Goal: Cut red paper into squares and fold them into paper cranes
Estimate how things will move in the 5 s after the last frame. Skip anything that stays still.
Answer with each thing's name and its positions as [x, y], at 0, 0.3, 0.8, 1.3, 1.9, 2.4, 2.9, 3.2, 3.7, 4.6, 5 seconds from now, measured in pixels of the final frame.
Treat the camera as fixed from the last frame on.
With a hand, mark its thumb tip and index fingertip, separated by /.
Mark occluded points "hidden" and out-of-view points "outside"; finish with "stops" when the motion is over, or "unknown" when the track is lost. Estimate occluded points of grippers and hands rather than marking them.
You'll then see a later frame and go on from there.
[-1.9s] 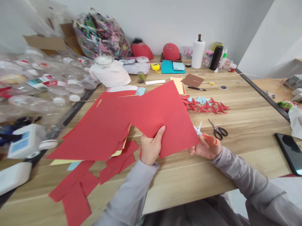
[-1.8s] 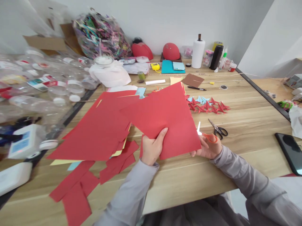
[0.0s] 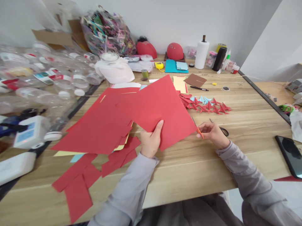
red paper square: [163, 112] [163, 112] [164, 113] [163, 112] [164, 113] [167, 115] [166, 115] [184, 128] [187, 144] [184, 143] [185, 144]
orange-handled scissors: [199, 130] [198, 130] [198, 131] [198, 132] [198, 129] [199, 131] [199, 127] [206, 119] [203, 125] stops
left hand: [161, 121]/[157, 117] [161, 121]/[157, 117] [163, 122]/[159, 120] [163, 121]/[159, 119] [163, 121]/[160, 120] [165, 122]/[162, 121] [165, 122]/[163, 120] [181, 131]/[179, 127] [181, 131]/[179, 125] [180, 132]/[176, 125] [180, 131]/[175, 125]
right hand: [196, 138]/[197, 130] [195, 139]/[198, 132] [195, 139]/[198, 132] [194, 139]/[199, 133] [194, 136]/[199, 131] [194, 138]/[198, 132] [197, 132]/[200, 130] [202, 123]/[203, 120] [198, 130]/[200, 125] [199, 129]/[202, 128] [198, 129]/[202, 128]

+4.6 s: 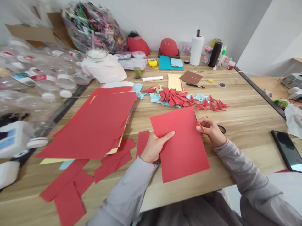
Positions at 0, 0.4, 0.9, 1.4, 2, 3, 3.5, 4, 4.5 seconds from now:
red paper square: [181, 143] [181, 143] [181, 143] [176, 136] [178, 135] [193, 129] [191, 129] [183, 136] [183, 135]
orange-handled scissors: [199, 123] [198, 123] [199, 121] [211, 122] hidden [231, 124] stops
right hand: [195, 128]/[199, 127] [195, 128]/[199, 127] [196, 124]/[199, 123] [207, 121]/[213, 122] [219, 121]/[222, 123] [205, 121]/[209, 126] [203, 119]/[208, 125] [202, 149]/[193, 143] [201, 146]/[195, 144]

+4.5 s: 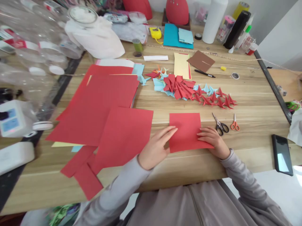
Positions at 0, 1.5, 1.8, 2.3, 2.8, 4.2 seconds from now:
left hand: [167, 143]/[177, 131] [187, 138]/[186, 127] [187, 139]/[185, 127] [186, 138]/[184, 126] stops
right hand: [202, 144]/[197, 140] [199, 124]/[201, 127] [199, 124]/[201, 127] [198, 123]/[201, 128] [199, 124]/[201, 125] [198, 124]/[198, 121]

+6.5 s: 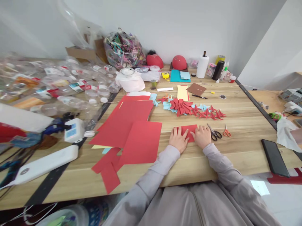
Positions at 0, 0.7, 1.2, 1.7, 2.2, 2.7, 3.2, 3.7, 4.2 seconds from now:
left hand: [189, 137]/[188, 130] [186, 138]/[184, 129] [183, 147]/[185, 137] [190, 152]/[185, 138] [191, 145]/[191, 134] [177, 143]/[179, 137] [187, 143]/[186, 135] [185, 142]/[186, 136] [185, 139]/[185, 137]
right hand: [192, 133]/[197, 131] [184, 145]/[188, 131] [184, 147]/[188, 131] [189, 154]/[191, 139] [190, 144]/[191, 132] [190, 144]/[191, 132] [186, 146]/[187, 134] [199, 137]/[197, 136] [197, 136]/[195, 134]

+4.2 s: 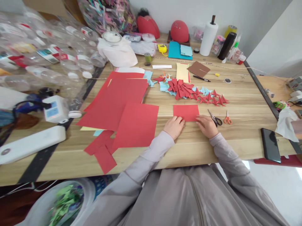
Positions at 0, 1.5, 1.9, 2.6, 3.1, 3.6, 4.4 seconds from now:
left hand: [184, 125]/[183, 122] [178, 119]/[182, 116] [184, 121]/[184, 122] [183, 120]/[185, 120] [179, 117]/[179, 119] [176, 116]/[179, 113] [176, 117]/[181, 117]
right hand: [197, 122]/[194, 120] [194, 118]/[190, 118] [190, 121]/[186, 122] [191, 119]/[186, 120] [196, 116]/[192, 116] [196, 116]/[192, 116] [200, 113]/[198, 114]

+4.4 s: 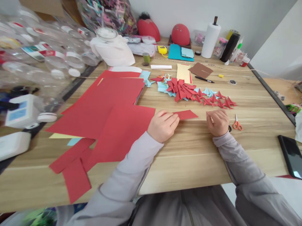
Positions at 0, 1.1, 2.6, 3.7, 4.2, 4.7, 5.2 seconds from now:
red paper square: [184, 115] [185, 109] [184, 123] [174, 114] stops
left hand: [177, 120]/[182, 121] [171, 107]/[171, 103] [190, 122]/[187, 118] [179, 112]/[174, 108] [182, 114]/[178, 109] [181, 113]/[174, 107] [181, 113]/[173, 105]
right hand: [206, 116]/[203, 117] [203, 115]/[202, 116] [195, 120]/[195, 124] [192, 129]/[189, 127] [192, 126]/[190, 126] [191, 126]/[191, 127] [190, 127]/[189, 125]

